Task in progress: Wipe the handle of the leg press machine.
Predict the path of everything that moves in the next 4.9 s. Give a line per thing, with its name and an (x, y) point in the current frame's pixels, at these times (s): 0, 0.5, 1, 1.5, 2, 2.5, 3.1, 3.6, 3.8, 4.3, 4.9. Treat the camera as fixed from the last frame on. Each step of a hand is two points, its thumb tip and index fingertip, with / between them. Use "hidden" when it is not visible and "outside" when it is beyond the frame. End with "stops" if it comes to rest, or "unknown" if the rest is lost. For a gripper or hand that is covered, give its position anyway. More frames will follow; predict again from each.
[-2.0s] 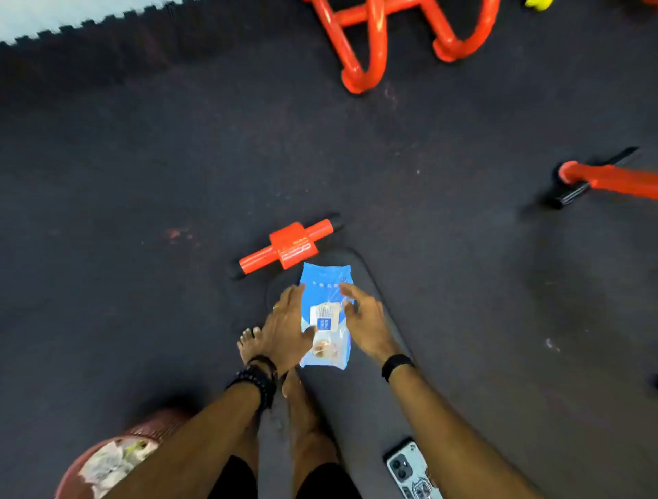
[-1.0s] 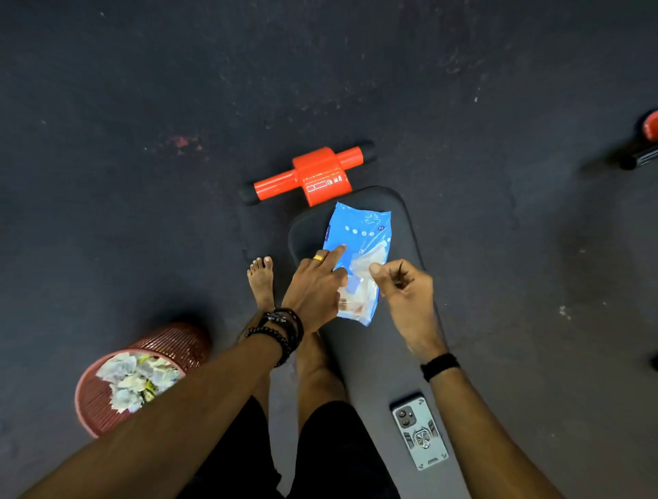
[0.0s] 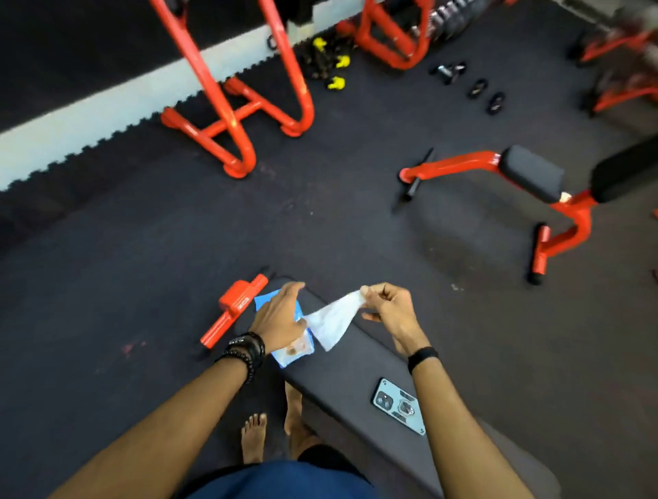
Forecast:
white wet wipe: (334, 319) (513, 397) outside hidden hidden outside outside outside outside outside outside
blue wet wipe package: (286, 329) (307, 354) hidden hidden hidden hidden hidden hidden hidden hidden hidden
left hand: (300, 322)/(299, 285) (452, 373)/(463, 333) outside unknown
right hand: (362, 289)/(363, 298) (573, 420)/(574, 424) outside unknown

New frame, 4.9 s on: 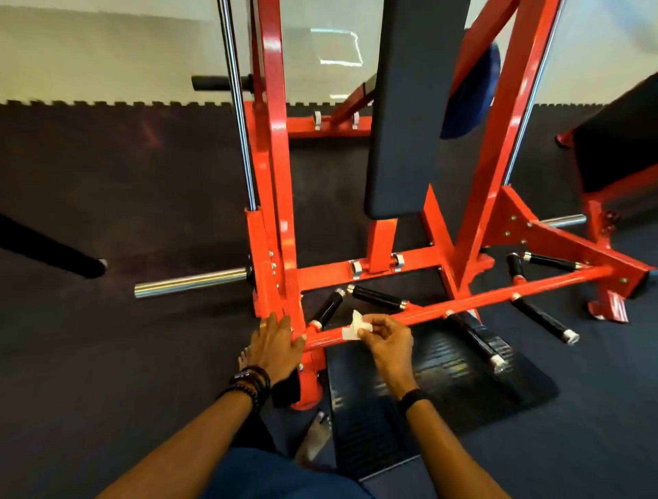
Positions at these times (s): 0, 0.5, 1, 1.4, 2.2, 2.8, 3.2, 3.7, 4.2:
white wet wipe: (356, 326) (342, 307) (337, 296) (328, 303) (318, 318) (317, 319) (319, 317) (326, 311) (337, 303)
left hand: (302, 336)/(286, 328) (297, 316)/(272, 297) (285, 307)/(275, 278) stops
right hand: (361, 336)/(362, 321) (344, 308)/(342, 299) (336, 291)/(334, 287) (333, 294)/(329, 295) (324, 319)/(317, 313) (321, 309)/(319, 311) (322, 312)/(320, 319) (330, 314)/(327, 316) (342, 308)/(337, 304)

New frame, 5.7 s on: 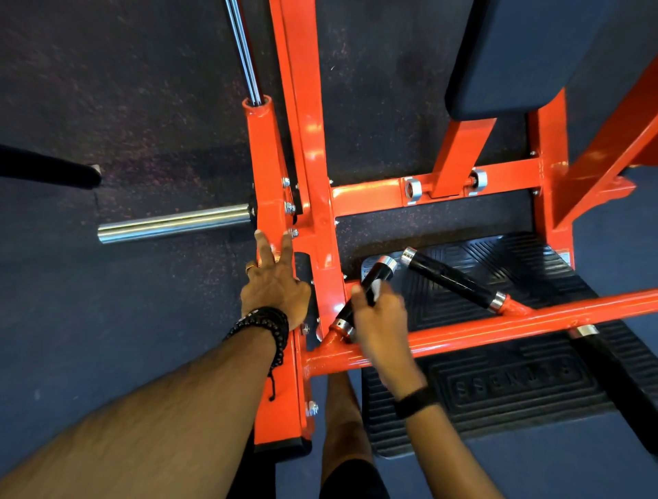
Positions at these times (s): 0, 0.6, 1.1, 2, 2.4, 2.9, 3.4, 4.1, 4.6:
white wet wipe: (375, 290) hidden hidden (356, 309) (353, 316) (371, 307) (487, 288) (444, 268) (464, 274)
left hand: (299, 279)/(284, 229) (299, 281)/(284, 230) (298, 282)/(285, 230) (294, 281)/(285, 231) (293, 281)/(285, 231) (297, 282)/(287, 237) (378, 295)/(359, 280) stops
right hand: (353, 289)/(354, 298) (319, 311)/(334, 330) (321, 295)/(342, 304) (374, 316)/(359, 304) (369, 320)/(357, 311) (387, 307)/(382, 298) (505, 296)/(487, 282) (435, 271)/(434, 273) (462, 277)/(462, 280)

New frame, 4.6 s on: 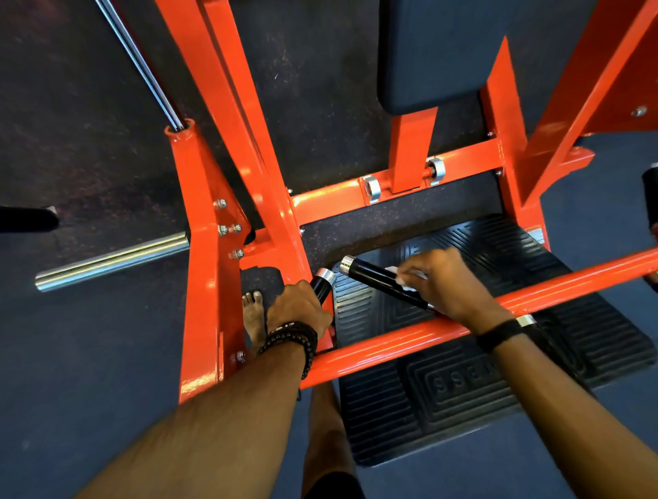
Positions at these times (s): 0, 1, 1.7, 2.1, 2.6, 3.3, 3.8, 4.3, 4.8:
white wet wipe: (401, 277) (418, 293) (422, 275) (365, 274) (342, 273) (355, 280) (348, 255) (363, 260) (374, 282)
left hand: (316, 311)/(306, 295) (318, 312)/(307, 294) (320, 312)/(307, 294) (320, 311)/(307, 294) (319, 310)/(307, 292) (318, 308)/(308, 291) (319, 309)/(307, 291) (327, 297)/(298, 271) (325, 294)/(300, 279)
right hand: (399, 280)/(399, 283) (423, 284)/(416, 290) (434, 270)/(417, 274) (374, 269)/(366, 270) (362, 281)/(351, 279) (373, 286)/(359, 277) (356, 254)/(349, 253) (370, 258)/(359, 261) (377, 259)/(377, 272)

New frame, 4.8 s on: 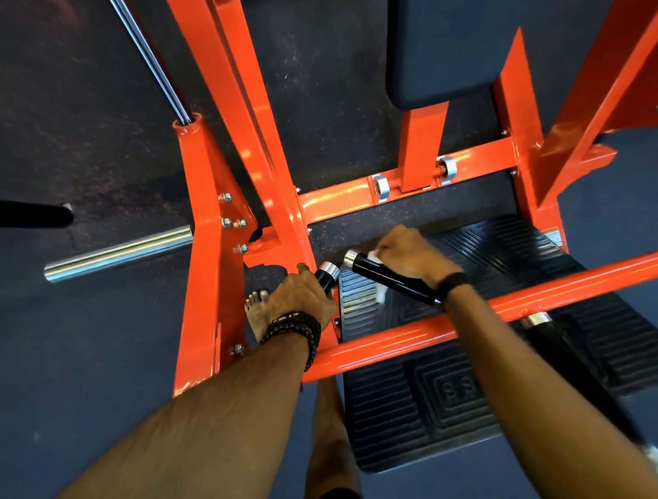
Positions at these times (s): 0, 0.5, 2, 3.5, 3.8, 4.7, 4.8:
white wet wipe: (378, 278) (401, 302) (389, 270) (361, 253) (417, 281) (608, 449) (657, 455)
left hand: (328, 289)/(303, 274) (329, 290)/(308, 282) (328, 292)/(307, 285) (326, 291)/(307, 281) (333, 287)/(309, 277) (404, 363)/(369, 299) (434, 367)/(399, 292)
right hand: (382, 254)/(382, 267) (396, 261)/(398, 270) (386, 278)/(385, 276) (363, 256)/(361, 256) (418, 284)/(421, 281) (620, 455)/(631, 460) outside

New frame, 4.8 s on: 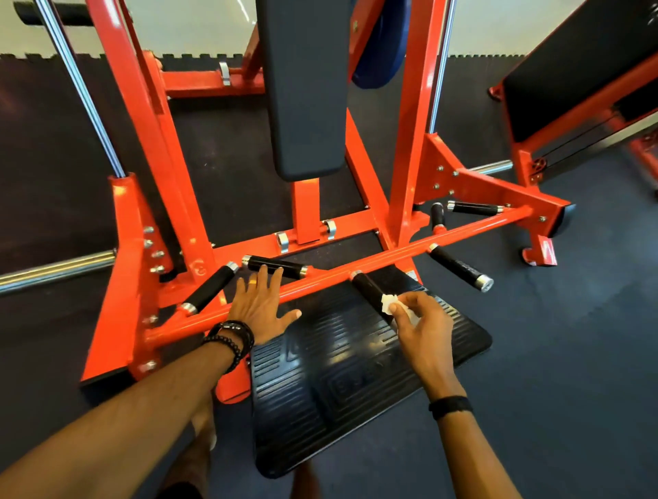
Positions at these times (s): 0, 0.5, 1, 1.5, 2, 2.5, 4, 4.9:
white wet wipe: (392, 305) (384, 307) (376, 292) (371, 290) (375, 285) (382, 290) (376, 286) (374, 323)
left hand: (299, 311)/(276, 269) (333, 291)/(322, 246) (327, 288)/(315, 256) (327, 288)/(313, 260) (326, 289)/(313, 260) (327, 289)/(313, 261) (325, 289)/(312, 267) (324, 290)/(311, 275)
right hand: (393, 305)/(396, 303) (385, 301)/(384, 302) (376, 292)/(380, 294) (369, 283)/(370, 283) (378, 287)/(373, 285) (383, 291)/(376, 296) (375, 285)/(374, 299) (375, 322)/(375, 322)

